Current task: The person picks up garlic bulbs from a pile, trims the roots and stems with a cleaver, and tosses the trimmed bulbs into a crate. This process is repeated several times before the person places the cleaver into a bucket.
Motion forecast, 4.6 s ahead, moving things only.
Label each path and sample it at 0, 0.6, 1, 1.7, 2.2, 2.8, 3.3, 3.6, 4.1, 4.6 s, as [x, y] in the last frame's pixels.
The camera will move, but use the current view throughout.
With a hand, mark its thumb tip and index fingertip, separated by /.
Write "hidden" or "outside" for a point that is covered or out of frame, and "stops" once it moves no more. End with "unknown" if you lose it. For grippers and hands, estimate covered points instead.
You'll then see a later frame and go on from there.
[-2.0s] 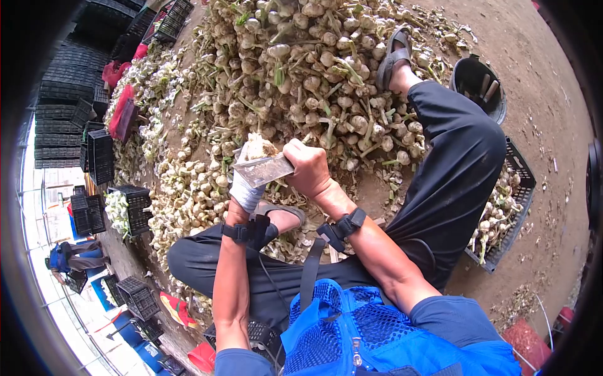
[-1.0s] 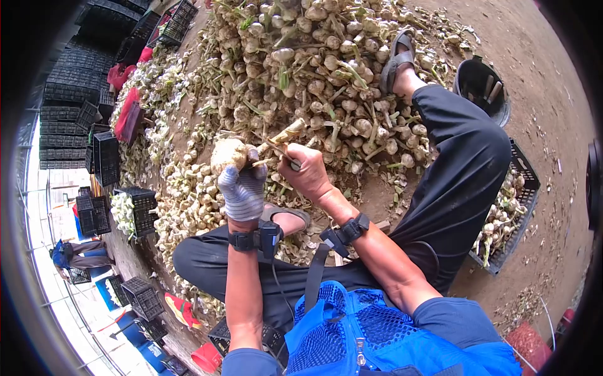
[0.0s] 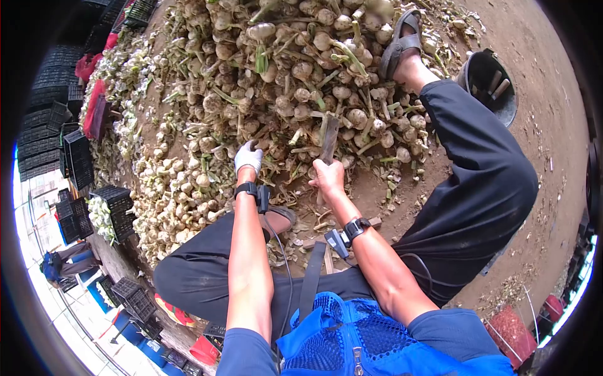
worn cleaver with wooden handle: [329, 143] [321, 141] [300, 149] [256, 209] [327, 132] [277, 158] [267, 165] [278, 193] [276, 106] [528, 112]
garlic bulb: hidden [261, 143] [257, 138] [243, 183] [261, 212] [204, 214] [201, 205] [194, 200] hidden hidden
left hand: [259, 150]/[254, 141] [270, 140]/[257, 145] [268, 143]/[259, 134] [266, 205]/[258, 185] [286, 226]/[257, 189] [226, 217]/[186, 189] [199, 213]/[189, 185] [173, 215]/[181, 190] [135, 198]/[145, 182] [119, 195]/[127, 170]
right hand: [316, 160]/[316, 169] [310, 161]/[312, 168] [297, 152]/[304, 158] [273, 196]/[283, 194] [321, 151]/[322, 157] [257, 184]/[256, 185] [262, 184]/[269, 188] [283, 202]/[287, 198] [297, 170]/[306, 155] [523, 137]/[522, 136]

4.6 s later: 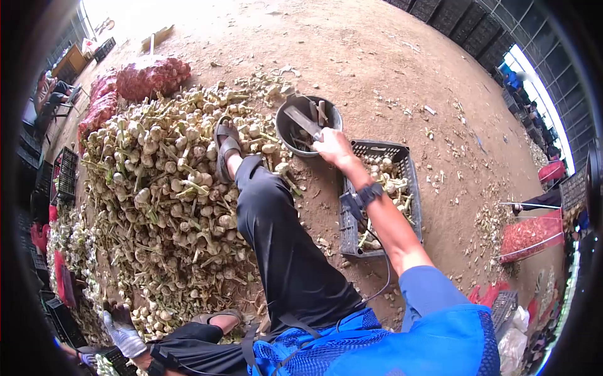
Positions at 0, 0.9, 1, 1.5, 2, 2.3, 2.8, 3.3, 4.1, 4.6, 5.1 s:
worn cleaver with wooden handle: [304, 122] [305, 144] [307, 143] [301, 135] [302, 141] [297, 162] [297, 178] stops
cleaver with pale handle and steel collar: [314, 111] [314, 111] [314, 111] [314, 111] [313, 115] [313, 136] [317, 142] [323, 150] [330, 160] [349, 146] [345, 153]
black bucket: [308, 125] [308, 125] [308, 125] [308, 125] [309, 127] [307, 148] [308, 160] stops
left hand: [104, 313]/[104, 301] [114, 304]/[114, 294] [116, 303]/[117, 291] [118, 296]/[122, 288] [121, 295]/[124, 287] [124, 291]/[128, 284] [126, 288]/[132, 281] [127, 289]/[132, 283] [126, 292]/[132, 286] [127, 291]/[134, 282] [127, 292]/[134, 280]
right hand: [317, 141]/[321, 139] [314, 145]/[315, 145] [311, 145]/[314, 144] [298, 138]/[302, 133] [303, 152]/[303, 150] [296, 177]/[297, 175] [329, 137]/[331, 138] [314, 149]/[317, 149] [330, 155]/[330, 155] [378, 149]/[376, 149] [385, 166]/[382, 161]

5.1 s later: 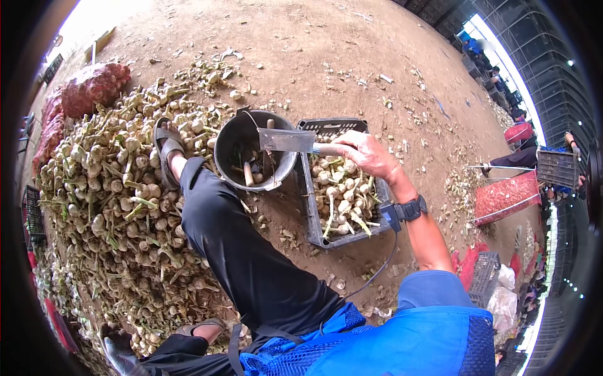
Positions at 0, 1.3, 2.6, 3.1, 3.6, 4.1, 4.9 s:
worn cleaver with wooden handle: [248, 170] [248, 170] hidden hidden hidden [164, 192] [104, 363]
cleaver with pale handle and steel collar: [290, 141] [248, 158] [106, 328] outside [111, 367] [114, 373] outside
black bucket: [256, 150] [256, 150] [256, 150] [256, 150] [242, 133] [158, 142] [92, 356]
left hand: [106, 340]/[108, 324] [118, 346]/[114, 331] [110, 341]/[115, 340] outside/[107, 375] outside/[111, 373] outside outside
right hand: [339, 150]/[335, 144] [269, 162]/[267, 161] [135, 341]/[125, 331] [248, 127]/[265, 112] [258, 126]/[263, 133] [150, 72]/[158, 79] [74, 335]/[74, 332]

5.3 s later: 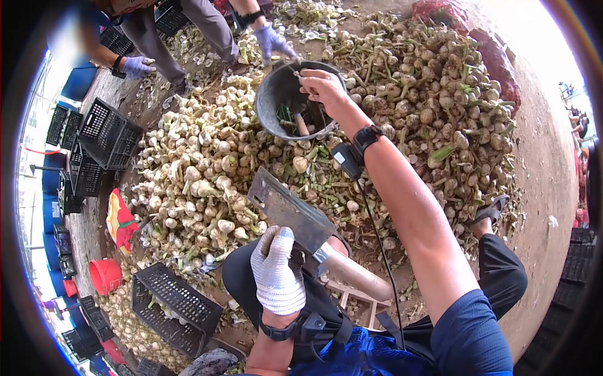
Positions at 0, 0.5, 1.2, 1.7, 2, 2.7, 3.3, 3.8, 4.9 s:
worn cleaver with wooden handle: [301, 122] [260, 92] hidden hidden hidden hidden hidden hidden hidden
cleaver with pale handle and steel collar: [294, 216] [297, 216] [495, 235] [487, 236] [491, 238] [462, 254] [424, 272] [448, 251] [480, 245]
black bucket: [301, 100] [275, 69] [275, 69] [275, 69] [275, 69] [275, 69] hidden hidden hidden
garlic bulb: hidden hidden hidden hidden hidden [444, 250] [443, 264] [436, 260] [435, 264]
left hand: [285, 238]/[287, 232] [289, 231]/[292, 225] [419, 231]/[415, 221] [373, 228]/[375, 218] [369, 238]/[370, 224] [443, 264]/[447, 250] [428, 297]/[436, 286] [438, 274]/[440, 255] [445, 256]/[444, 251]
right hand: [304, 81]/[303, 73] [383, 133]/[373, 128] [477, 267]/[478, 262] [473, 259]/[470, 256] [476, 262]/[473, 259] [455, 275]/[465, 270] [427, 282]/[439, 277] [449, 265]/[450, 267] [464, 260]/[459, 264]

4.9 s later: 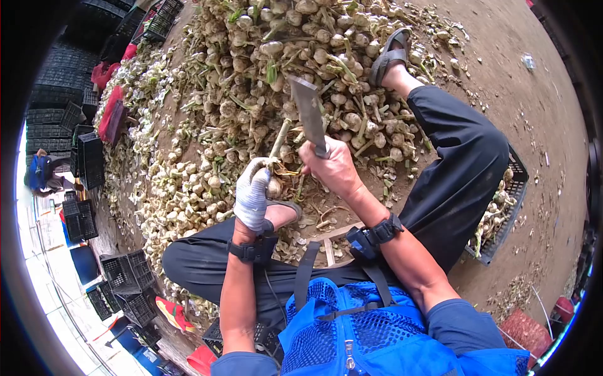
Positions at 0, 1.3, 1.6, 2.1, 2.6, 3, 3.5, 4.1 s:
cleaver with pale handle and steel collar: [310, 116] [317, 129] [311, 125] [265, 161] [262, 185] [307, 137] [291, 133] [284, 132]
garlic bulb: hidden [285, 152] [277, 147] [266, 148] [268, 163] [271, 190] [243, 159] [233, 163]
left hand: [266, 169]/[274, 162] [291, 159]/[279, 147] [286, 150]/[272, 142] [283, 172]/[281, 156] [283, 179]/[265, 150] [292, 199]/[286, 181] [252, 179]/[244, 140] [236, 171]/[238, 149]
right hand: [302, 149]/[305, 156] [310, 155]/[315, 163] [305, 150]/[309, 159] [293, 173]/[298, 163] [291, 183]/[294, 175] [322, 152]/[327, 154] [281, 167]/[283, 175] [284, 158]/[292, 162]

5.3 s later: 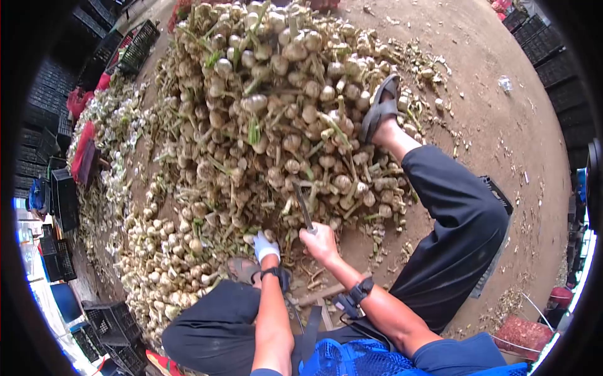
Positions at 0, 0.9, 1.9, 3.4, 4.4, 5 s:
cleaver with pale handle and steel collar: [304, 209] [273, 280] [284, 234] [353, 178] [286, 215] [268, 279]
garlic bulb: [268, 236] [273, 254] [244, 283] hidden hidden hidden
garlic bulb: hidden hidden hidden hidden [257, 225] [264, 245]
left hand: [274, 241]/[259, 231] [291, 268]/[277, 247] [256, 291]/[246, 259] [305, 238]/[284, 234] [273, 237]/[254, 212] [278, 256]/[275, 249]
right hand: [303, 231]/[309, 238] [307, 277]/[312, 266] [279, 268]/[282, 276] [331, 202]/[333, 212] [309, 235]/[313, 232] [294, 275]/[301, 269]

